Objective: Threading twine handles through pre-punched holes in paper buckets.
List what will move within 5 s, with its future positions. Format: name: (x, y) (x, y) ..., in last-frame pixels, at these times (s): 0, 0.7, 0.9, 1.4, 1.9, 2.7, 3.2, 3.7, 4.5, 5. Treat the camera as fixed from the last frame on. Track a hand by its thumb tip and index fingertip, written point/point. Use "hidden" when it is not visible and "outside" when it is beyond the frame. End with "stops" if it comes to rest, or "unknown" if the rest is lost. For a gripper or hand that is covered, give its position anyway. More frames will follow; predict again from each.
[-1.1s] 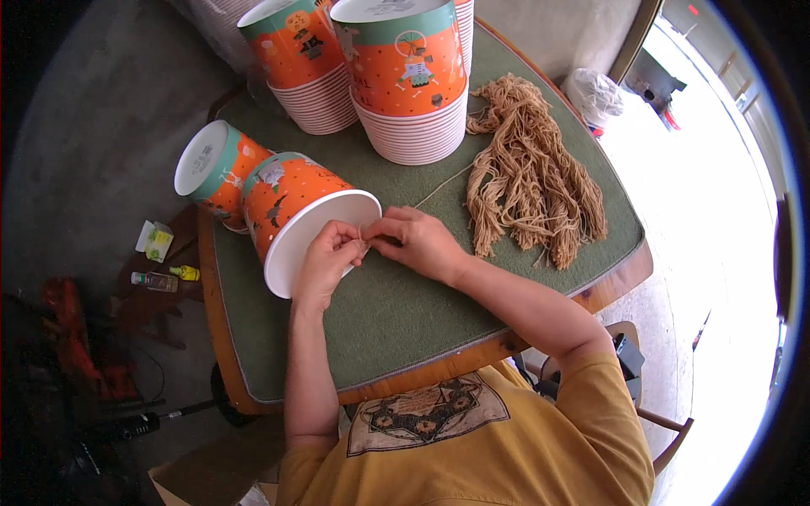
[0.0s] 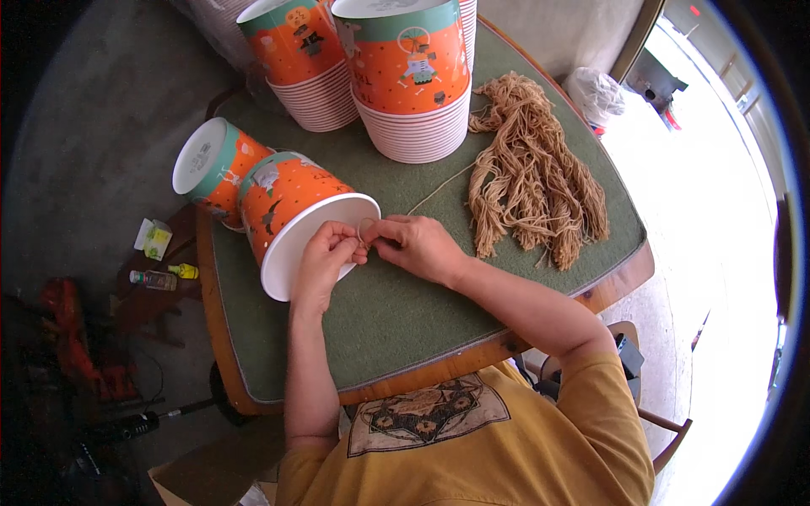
orange Halloween paper bucket: (302, 220) (303, 217) (303, 218) (303, 218) (299, 222) (293, 241) (293, 241) (299, 235) (308, 231) (308, 230)
single strand of tan twine: (410, 211) (422, 202) (424, 200) (424, 200) (421, 207) (422, 204) (420, 209) (424, 203) (389, 226) (386, 233)
left hand: (356, 239)/(355, 233) (361, 240)/(364, 235) (354, 236)/(358, 234) (356, 231)/(354, 226) (362, 239)/(335, 201) (371, 241)/(370, 244) (377, 245)/(376, 249) (377, 243)/(373, 243) (381, 238)/(374, 232) (389, 240)/(382, 233)
right hand: (380, 248)/(372, 239) (390, 235)/(378, 228) (396, 232)/(385, 225) (385, 240)/(380, 226) (378, 249)/(369, 228) (392, 254)/(386, 223) (390, 247)/(393, 237) (393, 230)/(401, 232) (396, 231)/(391, 227) (391, 235)/(388, 233)

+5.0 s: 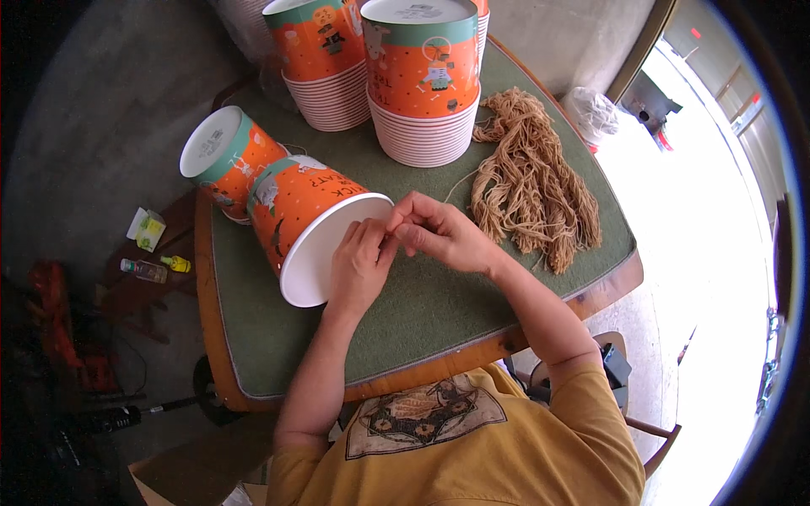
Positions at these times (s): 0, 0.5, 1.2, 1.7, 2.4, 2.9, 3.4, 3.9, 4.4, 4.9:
single strand of tan twine: (391, 230) (398, 228) (399, 231) (429, 212) stops
right hand: (399, 231)/(395, 229) (420, 232)/(410, 222) (405, 241)/(410, 236) (400, 251)/(402, 242) (399, 248)/(396, 233) (396, 252)/(396, 241) (397, 242)/(392, 225) (395, 239)/(394, 232) stops

